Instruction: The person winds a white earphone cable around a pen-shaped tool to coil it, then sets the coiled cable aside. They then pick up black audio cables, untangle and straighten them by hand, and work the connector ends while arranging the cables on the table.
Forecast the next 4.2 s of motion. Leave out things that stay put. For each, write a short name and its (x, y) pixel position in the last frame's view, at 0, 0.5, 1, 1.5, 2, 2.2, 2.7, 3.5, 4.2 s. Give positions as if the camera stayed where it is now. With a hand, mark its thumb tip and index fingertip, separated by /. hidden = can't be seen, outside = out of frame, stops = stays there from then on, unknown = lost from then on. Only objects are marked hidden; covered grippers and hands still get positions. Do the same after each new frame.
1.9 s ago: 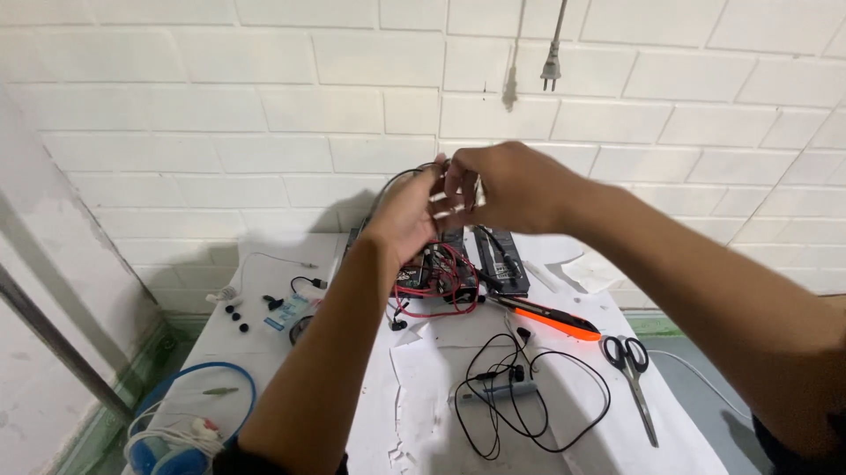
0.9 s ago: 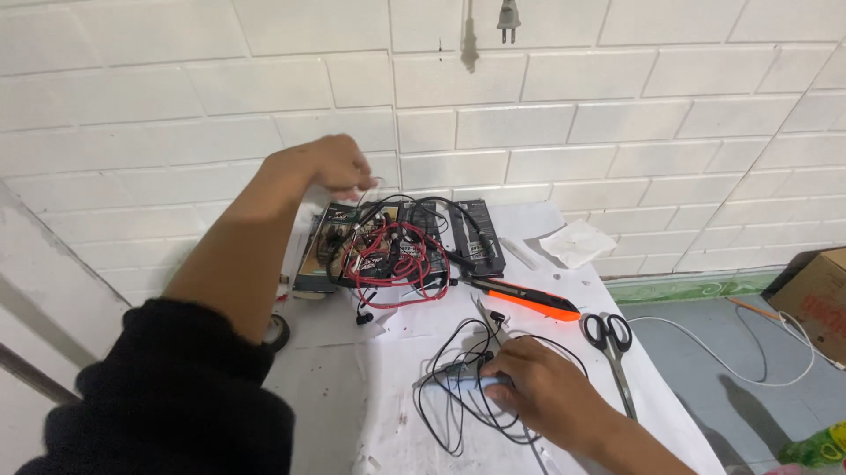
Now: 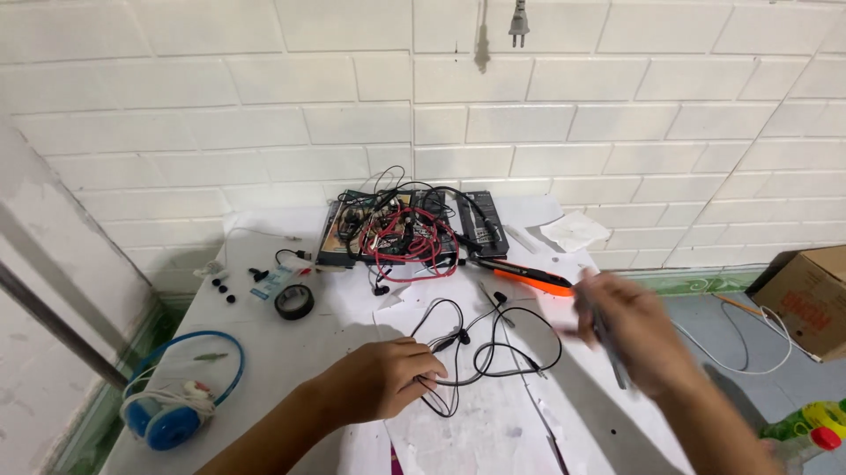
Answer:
black earphone cable with audio jack: (478, 351) (444, 376) (453, 384) (450, 400) (431, 385) (427, 390) (395, 417) (451, 442) (411, 407)
light blue pen-shaped tool: (601, 330) (548, 380) (644, 376) (615, 398) (468, 418) (467, 416) (578, 368) (524, 337) (509, 395)
left hand: (429, 385)/(434, 381) (378, 461)/(384, 442) (360, 429)/(356, 401) (349, 429)/(344, 386) (401, 431)/(393, 407) (380, 445)/(378, 421) (335, 369)/(351, 352) (441, 444)/(473, 378) (440, 375)/(417, 360)
right hand: (588, 272)/(580, 305) (532, 389)/(531, 385) (622, 380)/(623, 362) (591, 419)/(588, 397) (446, 438)/(453, 408) (455, 426)/(460, 423) (554, 368)/(558, 358) (483, 326)/(475, 335) (464, 387)/(453, 389)

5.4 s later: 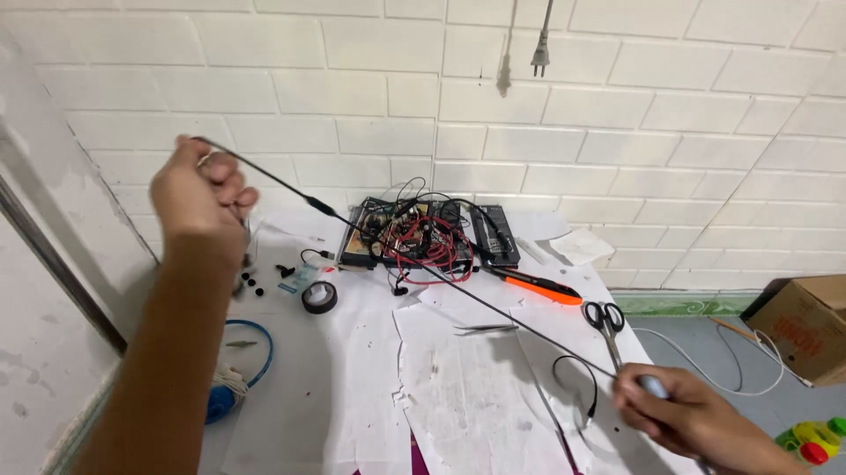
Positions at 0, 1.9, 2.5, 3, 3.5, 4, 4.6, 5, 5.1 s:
black earphone cable with audio jack: (416, 267) (381, 164) (443, 321) (435, 344) (414, 359) (422, 351) (426, 343) stops
light blue pen-shaped tool: (653, 388) (637, 299) (497, 373) (509, 356) (486, 333) (538, 318) (503, 317) (475, 330) (476, 329)
metal tweezers: (486, 329) (486, 329) (486, 329) (486, 329) (453, 324) (499, 308) (486, 309) (475, 310) (475, 310)
left hand: (194, 146)/(198, 142) (308, 95)/(311, 127) (415, 384)/(383, 377) (454, 329)/(455, 323) (443, 330)/(432, 321) (432, 324)/(434, 323) (439, 322)/(437, 328) stops
right hand: (622, 390)/(614, 410) (613, 296)/(586, 304) (476, 380)/(468, 378) (485, 368)/(483, 367) (466, 344)/(477, 334) (528, 326)/(530, 323) (503, 266)/(487, 306) (472, 334)/(472, 330) (473, 335)/(473, 330)

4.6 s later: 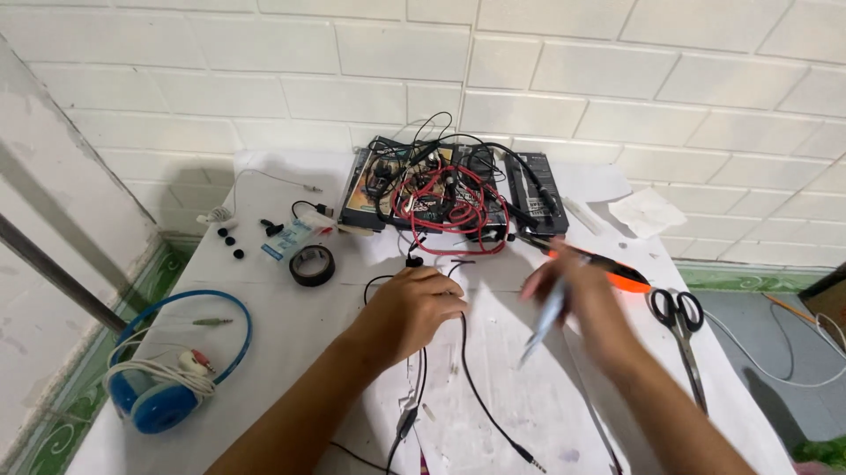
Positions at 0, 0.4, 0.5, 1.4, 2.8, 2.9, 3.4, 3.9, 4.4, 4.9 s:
black earphone cable with audio jack: (443, 336) (444, 334) (444, 336) (443, 336) (442, 338) (443, 338) (446, 345) (452, 360) (468, 348) (464, 355)
light blue pen-shaped tool: (549, 314) (507, 325) (508, 324) (510, 320) (507, 342) (508, 344) (509, 331) (530, 364) (503, 371) (509, 368)
left hand: (460, 312)/(457, 318) (460, 305)/(462, 310) (460, 305)/(462, 312) (461, 310)/(461, 310) (461, 310)/(463, 309) (461, 310)/(463, 308) (462, 313)/(473, 319) (445, 368)/(468, 363) (465, 339)/(466, 340) (451, 348)/(474, 365)
right hand: (555, 248)/(526, 297) (503, 330)/(502, 323) (504, 332)/(503, 323) (503, 328)/(495, 319) (506, 345)/(488, 337) (501, 346)/(483, 339) (520, 331)/(510, 339) (526, 405)/(522, 388) (495, 422)/(503, 401) (517, 366)/(521, 382)

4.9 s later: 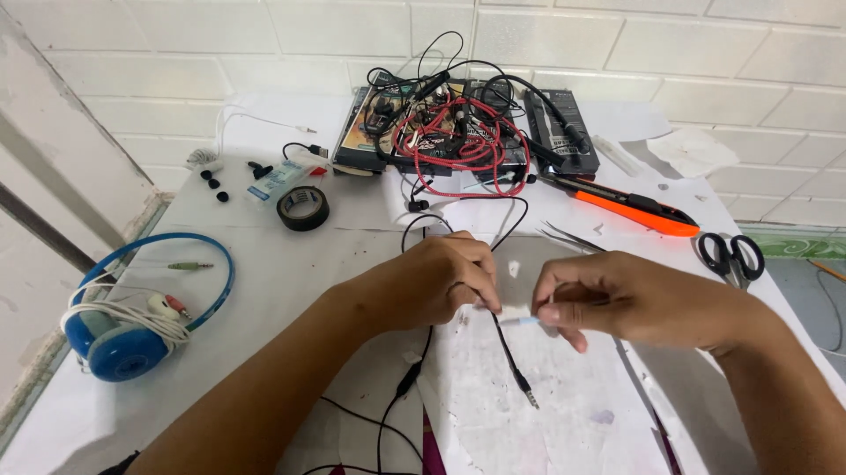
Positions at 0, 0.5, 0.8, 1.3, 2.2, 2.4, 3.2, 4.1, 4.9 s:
light blue pen-shaped tool: (535, 318) (532, 322) (532, 311) (541, 342) (534, 341) (528, 318) (543, 348) (555, 352) (550, 349)
left hand: (463, 295)/(491, 315) (452, 292)/(489, 319) (452, 292)/(488, 319) (449, 291)/(486, 318) (452, 290)/(486, 317) (452, 290)/(486, 315) (452, 289)/(488, 315) (506, 361)/(503, 358) (505, 360)/(502, 356)
right hand: (545, 314)/(550, 335) (539, 324)/(523, 340) (532, 319)/(521, 332) (536, 341)/(528, 354) (538, 345)/(529, 355) (536, 326)/(520, 340) (544, 352)/(543, 363) (553, 365)/(549, 370) (553, 361)/(552, 369)

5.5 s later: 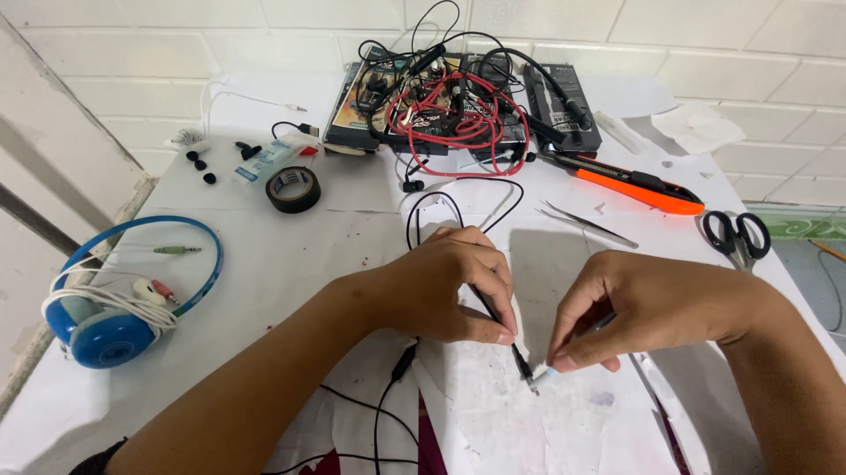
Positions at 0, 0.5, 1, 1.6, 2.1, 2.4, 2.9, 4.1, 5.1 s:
light blue pen-shaped tool: (562, 360) (561, 361) (557, 357) (560, 352) (557, 345) (555, 341) (561, 348) (536, 322) (535, 302)
left hand: (501, 344)/(501, 341) (502, 346)/(501, 342) (516, 368)/(509, 366) (512, 361)/(503, 354) (502, 360)/(501, 343) (502, 359)/(503, 345) (481, 327)/(496, 326) (484, 310)/(484, 313) (490, 308)/(487, 312)
right hand: (563, 371)/(561, 377) (565, 371)/(562, 380) (559, 367)/(556, 376) (560, 363)/(555, 368) (557, 356)/(559, 361) (558, 351)/(560, 359) (558, 356)/(561, 365) (532, 330)/(529, 338) (533, 314)/(530, 323)

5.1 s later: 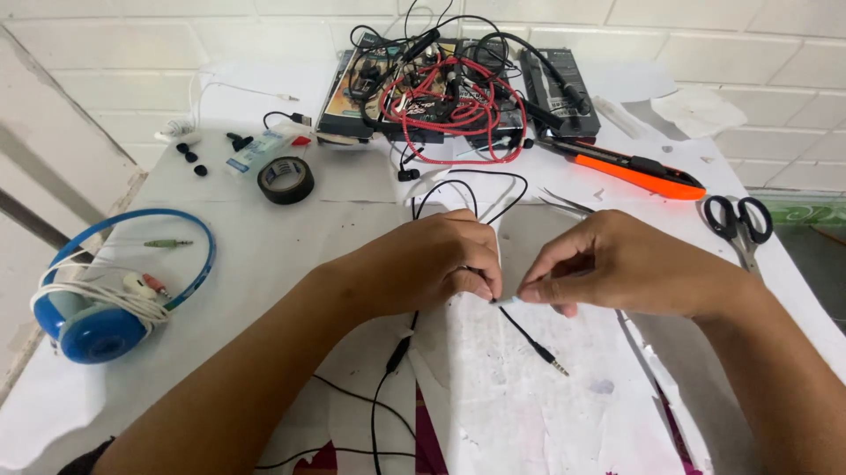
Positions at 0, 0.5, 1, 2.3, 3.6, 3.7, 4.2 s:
light blue pen-shaped tool: (531, 292) (532, 300) (536, 312) (529, 298) (530, 286) stops
left hand: (486, 298)/(483, 302) (487, 309)/(491, 314) (480, 293)/(490, 283) (485, 291)/(497, 304) (483, 286)/(507, 278) (487, 290)/(510, 282) (491, 288)/(506, 285)
right hand: (530, 304)/(526, 313) (532, 308)/(536, 321) (538, 323)/(538, 331) (532, 303)/(532, 318) (534, 296)/(538, 307) stops

